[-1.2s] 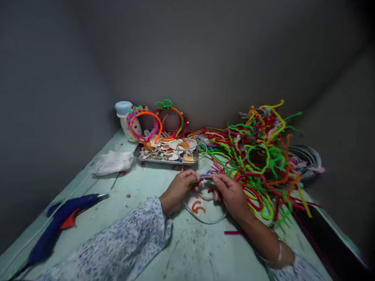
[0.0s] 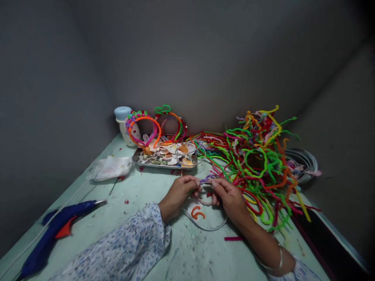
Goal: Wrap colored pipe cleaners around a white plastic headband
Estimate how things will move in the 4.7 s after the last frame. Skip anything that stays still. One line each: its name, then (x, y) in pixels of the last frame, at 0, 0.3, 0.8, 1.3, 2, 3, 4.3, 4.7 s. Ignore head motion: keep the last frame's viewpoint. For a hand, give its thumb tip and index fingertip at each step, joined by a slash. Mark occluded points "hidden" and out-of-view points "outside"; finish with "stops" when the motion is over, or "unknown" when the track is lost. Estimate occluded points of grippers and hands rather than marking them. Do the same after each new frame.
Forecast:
white plastic headband: (219, 227) (219, 227) (219, 229) (220, 228) (219, 231) (219, 232) (220, 235) (220, 235)
purple pipe cleaner: (209, 178) (209, 178) (209, 178) (210, 177) (220, 173) (223, 174) (224, 183) (223, 180)

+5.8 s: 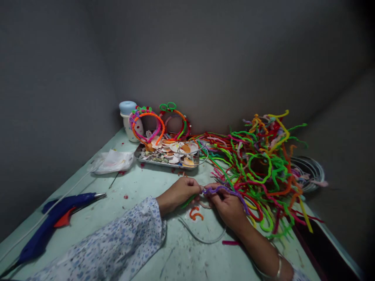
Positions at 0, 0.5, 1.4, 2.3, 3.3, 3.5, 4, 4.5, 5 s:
purple pipe cleaner: (227, 190) (229, 194) (228, 197) (227, 196) (227, 196) (227, 195) (223, 207) (222, 210) (222, 215)
short green pipe cleaner: (189, 201) hidden hidden hidden (193, 192) stops

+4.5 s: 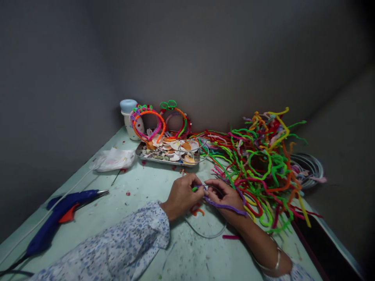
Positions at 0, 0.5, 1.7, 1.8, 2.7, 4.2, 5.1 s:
white plastic headband: (220, 234) (221, 234) (221, 235) (221, 235) (225, 231) (242, 233) (226, 214)
purple pipe cleaner: (223, 206) (222, 211) (223, 214) (221, 213) (200, 216) (214, 211) (215, 210)
left hand: (201, 188)/(201, 189) (202, 188)/(202, 188) (201, 188)/(201, 187) (201, 189)/(201, 188) (204, 190)/(204, 190) (209, 186)/(208, 189) (207, 184)/(205, 186)
right hand: (205, 190)/(204, 184) (206, 191)/(205, 182) (206, 190)/(206, 186) (206, 190)/(206, 186) (212, 190)/(204, 181) (211, 186)/(211, 187) (208, 188)/(207, 188)

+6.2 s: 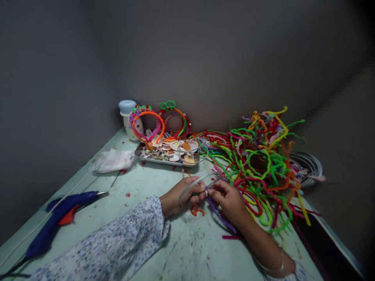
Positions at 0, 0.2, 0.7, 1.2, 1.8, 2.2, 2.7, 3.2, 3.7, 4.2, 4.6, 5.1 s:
white plastic headband: (198, 180) (198, 173) (198, 160) (198, 158) (201, 196) (248, 254) (247, 253) (242, 252) (241, 247) (245, 248) (240, 237) (239, 236)
purple pipe cleaner: (217, 213) (217, 214) (217, 214) (217, 214) (209, 183) (213, 185) (213, 186) (213, 186) (210, 182) (206, 172) (201, 170) (200, 170)
left hand: (207, 188)/(203, 189) (207, 189)/(204, 190) (206, 191)/(202, 193) (206, 192)/(203, 193) (202, 174)/(199, 176) (211, 188)/(209, 189) (212, 190)/(210, 192) (212, 191)/(210, 192) (210, 188)/(208, 189) (213, 189)/(212, 188) (210, 187)/(211, 186) (209, 188)/(209, 184)
right hand: (208, 190)/(210, 193) (208, 190)/(210, 193) (206, 191)/(208, 194) (207, 192)/(208, 192) (215, 190)/(212, 190) (216, 191)/(212, 188) (217, 193)/(214, 190) (216, 193)/(214, 193) (215, 192)/(209, 186) (219, 192)/(215, 178) (216, 190)/(216, 186) (217, 188)/(216, 186)

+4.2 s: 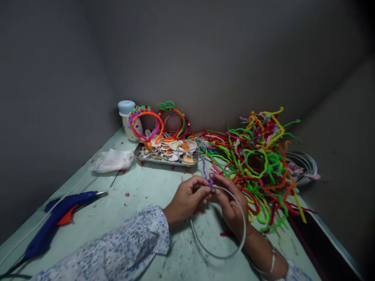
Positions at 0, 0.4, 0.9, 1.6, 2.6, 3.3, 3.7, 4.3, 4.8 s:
white plastic headband: (242, 244) (237, 234) (237, 233) (237, 236) (242, 264) (239, 260) (228, 237) (223, 230) (223, 230)
purple pipe cleaner: (204, 171) (199, 169) (198, 169) (202, 169) (214, 181) (219, 179) (199, 166) stops
short green pipe cleaner: hidden hidden (194, 189) (195, 190) (202, 203) (200, 200) (194, 190) stops
left hand: (211, 188)/(210, 187) (208, 185)/(209, 185) (207, 186)/(207, 183) (208, 188)/(209, 186) (216, 206)/(220, 205) (216, 203)/(216, 202) (205, 188)/(207, 187) (202, 186)/(205, 182) (201, 187)/(205, 184)
right hand: (217, 190)/(213, 177) (214, 189)/(214, 184) (215, 187)/(214, 185) (215, 188)/(215, 188) (219, 180)/(215, 183) (222, 178)/(220, 182) (217, 186)/(214, 187) (211, 185)/(210, 186) (211, 185)/(210, 186)

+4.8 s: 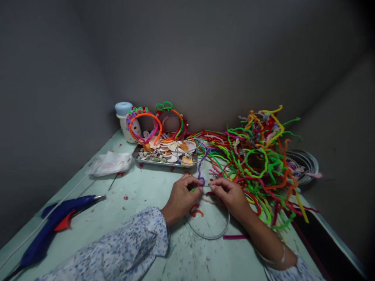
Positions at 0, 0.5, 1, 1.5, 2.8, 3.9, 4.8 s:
purple pipe cleaner: (199, 166) (204, 164) (205, 165) (211, 168) (220, 184) (221, 204) (225, 202)

